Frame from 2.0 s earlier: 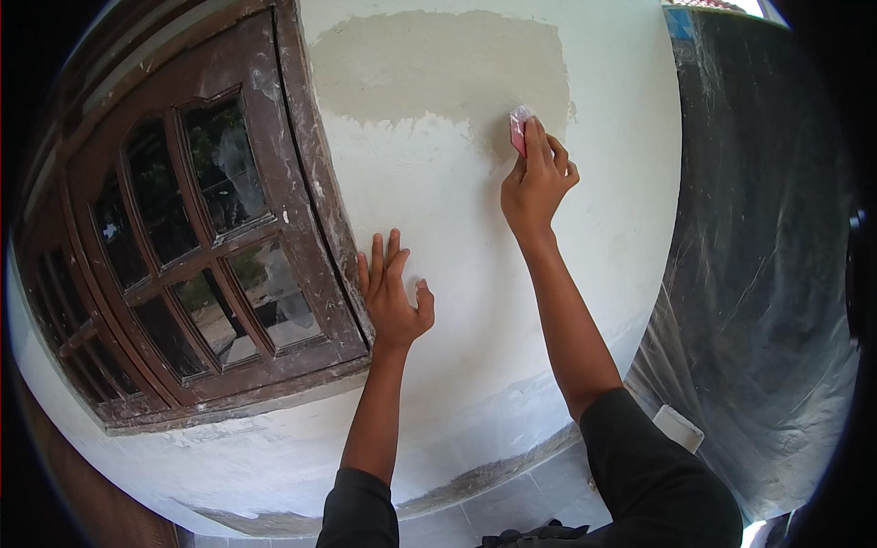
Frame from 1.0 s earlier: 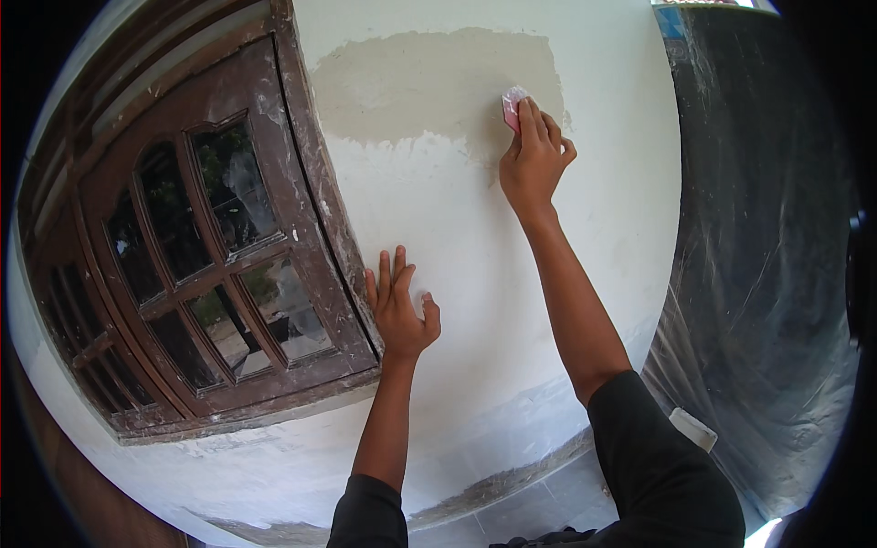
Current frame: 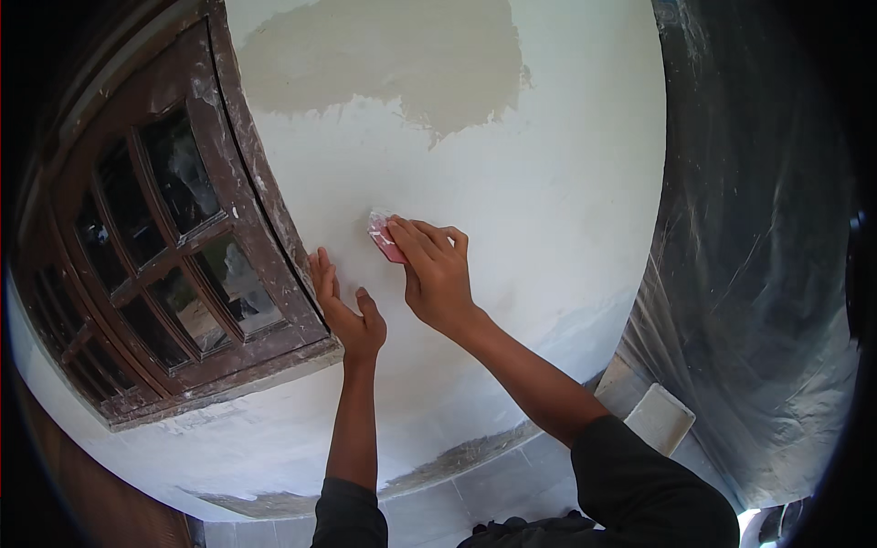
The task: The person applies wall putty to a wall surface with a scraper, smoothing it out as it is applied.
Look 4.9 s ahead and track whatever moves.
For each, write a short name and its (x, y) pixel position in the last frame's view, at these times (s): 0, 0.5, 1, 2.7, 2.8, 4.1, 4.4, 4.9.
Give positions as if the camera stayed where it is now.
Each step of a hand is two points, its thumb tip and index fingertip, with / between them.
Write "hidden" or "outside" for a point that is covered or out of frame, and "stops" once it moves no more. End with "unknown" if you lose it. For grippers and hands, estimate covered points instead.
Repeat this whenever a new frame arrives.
pink plastic putty scraper: (386, 236) (611, 329) (659, 424) (632, 455) (637, 450) (638, 433) (621, 453) (635, 429)
left hand: (358, 286)/(330, 263) (584, 343)/(576, 316) (621, 435)/(617, 408) (598, 449)/(595, 440) (600, 448)/(596, 438) (605, 453)/(600, 435) stops
right hand: (406, 253)/(390, 226) (616, 328)/(607, 325) (661, 422)/(657, 419) (632, 470)/(632, 457) (637, 461)/(637, 450) (641, 443)/(638, 434) (627, 458)/(624, 448) (640, 439)/(635, 430)

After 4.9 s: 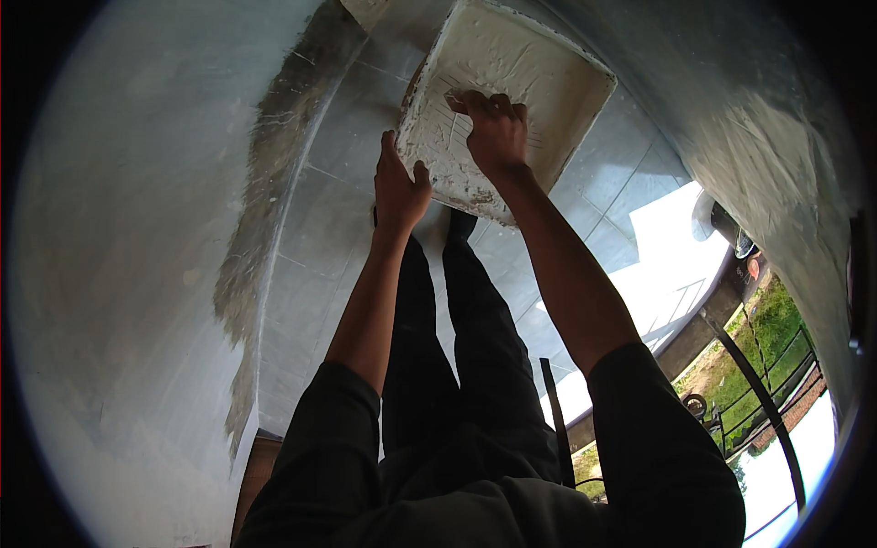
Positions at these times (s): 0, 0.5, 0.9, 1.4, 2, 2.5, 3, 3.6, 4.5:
pink plastic putty scraper: (459, 101) (510, 163) (536, 124) hidden hidden hidden hidden hidden hidden
left hand: (421, 165)/(388, 131) (419, 171)/(383, 125) (394, 168)/(326, 96) unknown
right hand: (480, 122)/(461, 104) (516, 171)/(515, 151) (550, 140)/(541, 95) unknown

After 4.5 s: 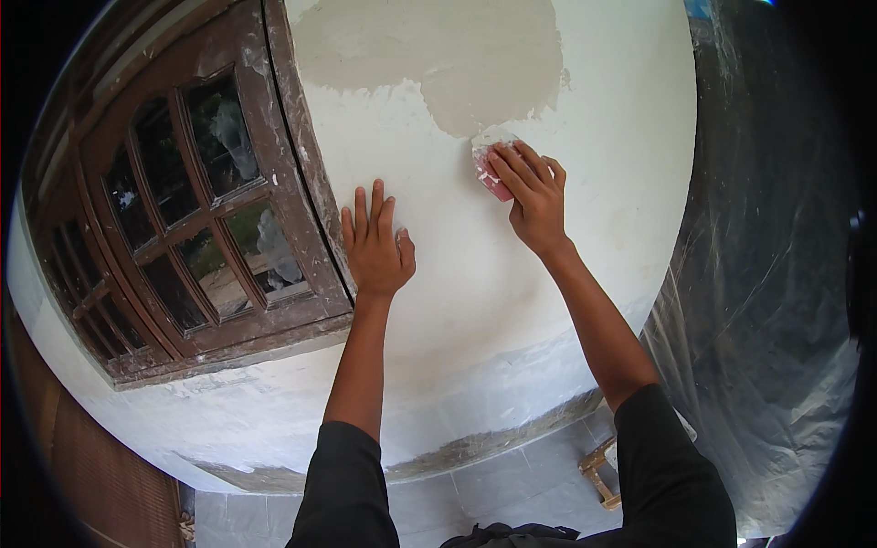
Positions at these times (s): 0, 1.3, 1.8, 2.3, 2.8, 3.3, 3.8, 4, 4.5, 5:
pink plastic putty scraper: (493, 163) (488, 72) (514, 90) (454, 144) (439, 205) (434, 207) (598, 347) (651, 389) (678, 459) (646, 454)
left hand: (399, 230)/(390, 198) (412, 240)/(411, 204) (407, 243)/(407, 205) (399, 244)/(400, 209) (396, 247)/(397, 213) (398, 247)/(398, 212) (537, 334)/(540, 302) (613, 384)/(619, 357) (631, 453)/(635, 432) (613, 469)/(622, 449)
right hand: (518, 175)/(489, 146) (501, 108)/(485, 70) (522, 126)/(514, 83) (476, 169)/(463, 130) (457, 218)/(438, 185) (457, 231)/(440, 197) (600, 365)/(603, 344) (649, 397)/(653, 381) (675, 468)/(679, 456) (643, 465)/(649, 450)

